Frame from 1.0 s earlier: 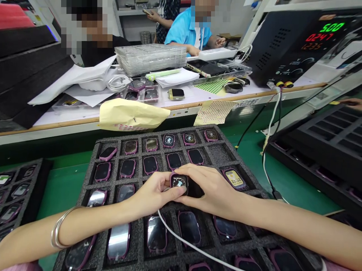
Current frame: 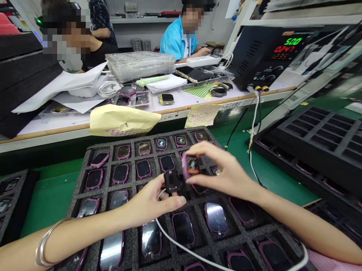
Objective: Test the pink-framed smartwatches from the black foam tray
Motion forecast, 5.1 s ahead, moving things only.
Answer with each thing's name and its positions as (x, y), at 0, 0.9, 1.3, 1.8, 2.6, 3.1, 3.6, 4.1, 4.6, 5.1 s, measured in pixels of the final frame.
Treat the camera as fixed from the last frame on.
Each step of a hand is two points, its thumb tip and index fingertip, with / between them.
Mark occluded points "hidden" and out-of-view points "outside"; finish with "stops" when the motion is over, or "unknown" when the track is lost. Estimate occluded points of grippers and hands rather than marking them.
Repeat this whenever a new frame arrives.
black charging dock with white cable: (173, 181) (172, 179) hidden hidden hidden hidden (172, 183) (155, 191) hidden hidden
pink-framed smartwatch: (191, 166) (203, 155) (207, 152) stops
pink-framed smartwatch: (187, 157) (188, 156) (170, 177) (169, 182) (170, 184) (170, 185) (185, 161) (183, 159) stops
pink-framed smartwatch: (167, 163) (167, 163) (167, 163) (167, 163) (167, 163) (167, 163) (167, 163) (166, 161) (153, 188) (151, 193)
left hand: (187, 195)/(184, 187) (185, 200)/(180, 188) (185, 194)/(180, 183) (181, 186)/(177, 187) (183, 190)/(176, 191) (182, 189)/(177, 192) (185, 199)/(182, 190) (166, 205)/(165, 199) (160, 198)/(160, 193) (161, 197)/(163, 194)
right hand: (187, 175)/(187, 156) (189, 165)/(186, 152) (176, 185)/(165, 170) (173, 189)/(164, 175) (170, 196)/(165, 175) (170, 196)/(166, 177) (181, 171)/(180, 156) (169, 170)/(168, 157) (159, 198)/(153, 184) (154, 200)/(150, 184)

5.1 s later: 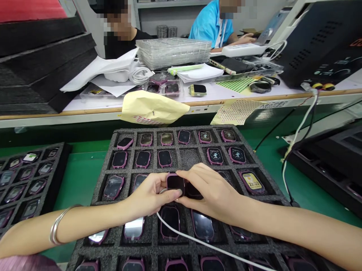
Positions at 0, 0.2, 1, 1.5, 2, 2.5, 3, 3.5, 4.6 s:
black charging dock with white cable: hidden hidden hidden hidden hidden hidden (176, 183) (160, 189) hidden
pink-framed smartwatch: (175, 184) (176, 185) (177, 185) (177, 186) (177, 188) (180, 182) (190, 158) hidden (189, 156)
pink-framed smartwatch: (165, 158) (165, 158) (165, 158) (165, 158) (165, 158) (165, 158) (165, 158) (164, 157) (157, 189)
left hand: (189, 191)/(188, 189) (189, 192)/(190, 188) (186, 193)/(184, 191) (185, 194)/(184, 193) (186, 198)/(179, 197) (189, 195)/(187, 190) (187, 200)/(188, 189) (170, 206)/(167, 198) (166, 197)/(166, 192)
right hand: (178, 192)/(175, 176) (178, 193)/(176, 177) (176, 196)/(176, 177) (177, 196)/(175, 180) (178, 198)/(174, 181) (185, 189)/(180, 173) (188, 166)/(188, 153) (164, 164)/(163, 152) (160, 199)/(152, 182)

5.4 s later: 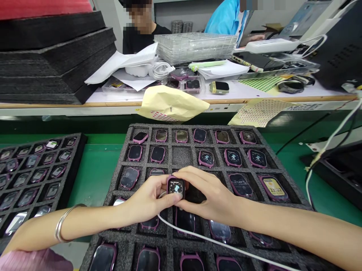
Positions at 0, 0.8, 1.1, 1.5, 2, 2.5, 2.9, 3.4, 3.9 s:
black charging dock with white cable: hidden hidden (168, 184) (143, 178) hidden hidden hidden hidden hidden
pink-framed smartwatch: (176, 187) (177, 185) (182, 154) stops
pink-framed smartwatch: (158, 154) (158, 154) (158, 154) (155, 152) (145, 178) (141, 181) (142, 181) stops
left hand: (184, 195)/(184, 190) (186, 194)/(185, 189) (178, 204)/(176, 190) (152, 192)/(154, 181) (149, 191)/(154, 181) (148, 186)/(151, 181) (149, 186)/(152, 183) stops
right hand: (177, 198)/(172, 178) (177, 194)/(173, 176) (181, 159)/(180, 147) (153, 158)/(158, 148) (150, 187)/(139, 174) (146, 186)/(136, 173) (148, 188)/(135, 173) (147, 188)/(139, 174) (146, 190)/(140, 173)

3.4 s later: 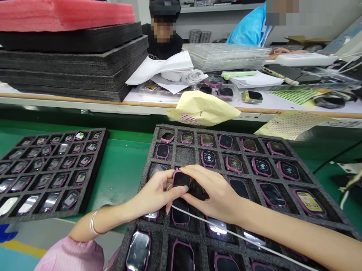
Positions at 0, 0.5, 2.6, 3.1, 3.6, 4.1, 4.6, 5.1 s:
pink-framed smartwatch: (182, 181) (181, 181) (177, 208) (178, 190) (175, 190) (173, 193) stops
right hand: (184, 188)/(180, 173) (182, 190)/(179, 173) (177, 227)/(181, 184) (181, 199)/(171, 176) (178, 196)/(169, 179) (174, 199)/(166, 179) (175, 201)/(167, 181) (172, 204)/(169, 179)

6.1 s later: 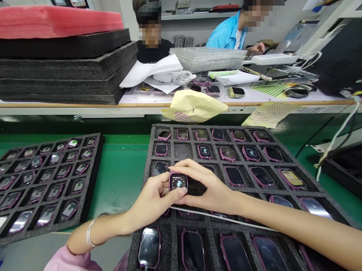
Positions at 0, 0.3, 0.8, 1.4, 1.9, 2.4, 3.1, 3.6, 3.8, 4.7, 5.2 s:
black charging dock with white cable: hidden hidden hidden (164, 168) (161, 170) (163, 177) (163, 182) (171, 194) (175, 205) hidden hidden
pink-framed smartwatch: (179, 183) (180, 183) (179, 183) (188, 163) (183, 179) (188, 192) (184, 204) (196, 176) (183, 207) (176, 198) (179, 198)
left hand: (187, 187)/(186, 185) (187, 187)/(185, 188) (185, 186)/(186, 187) (182, 178)/(173, 167) (184, 189)/(170, 170) (184, 193)/(170, 182) (190, 204)/(171, 181) (186, 226)/(180, 204) (191, 247)/(193, 212) (192, 206)/(183, 204) (188, 204)/(184, 204)
right hand: (177, 200)/(169, 169) (179, 191)/(172, 172) (179, 192)/(172, 171) (187, 158)/(183, 172) (185, 192)/(178, 171) (194, 213)/(177, 180) (190, 223)/(174, 188) (195, 182)/(189, 166) (188, 214)/(175, 193) (179, 206)/(166, 185) (180, 211)/(169, 183)

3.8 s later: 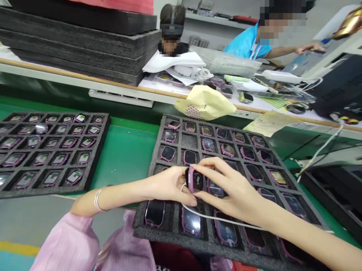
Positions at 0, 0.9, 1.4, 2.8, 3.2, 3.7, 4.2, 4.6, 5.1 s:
pink-framed smartwatch: (195, 180) (191, 172) (191, 174) (191, 174) (191, 169) (192, 172) (191, 171) (194, 169) (200, 180)
left hand: (201, 208)/(203, 185) (206, 178)/(194, 179) (199, 179)/(193, 180) (200, 179)/(194, 182) (201, 173)/(195, 179) (204, 182)/(196, 180) (201, 179)/(197, 179) (203, 175)/(196, 185) (206, 192)/(204, 190)
right hand: (199, 186)/(190, 168) (191, 180)/(185, 159) (191, 183)/(186, 159) (171, 127)/(172, 124) (196, 177)/(189, 151) (197, 177)/(192, 161) (194, 181)/(192, 162) (194, 182)/(194, 159) (217, 179)/(203, 169)

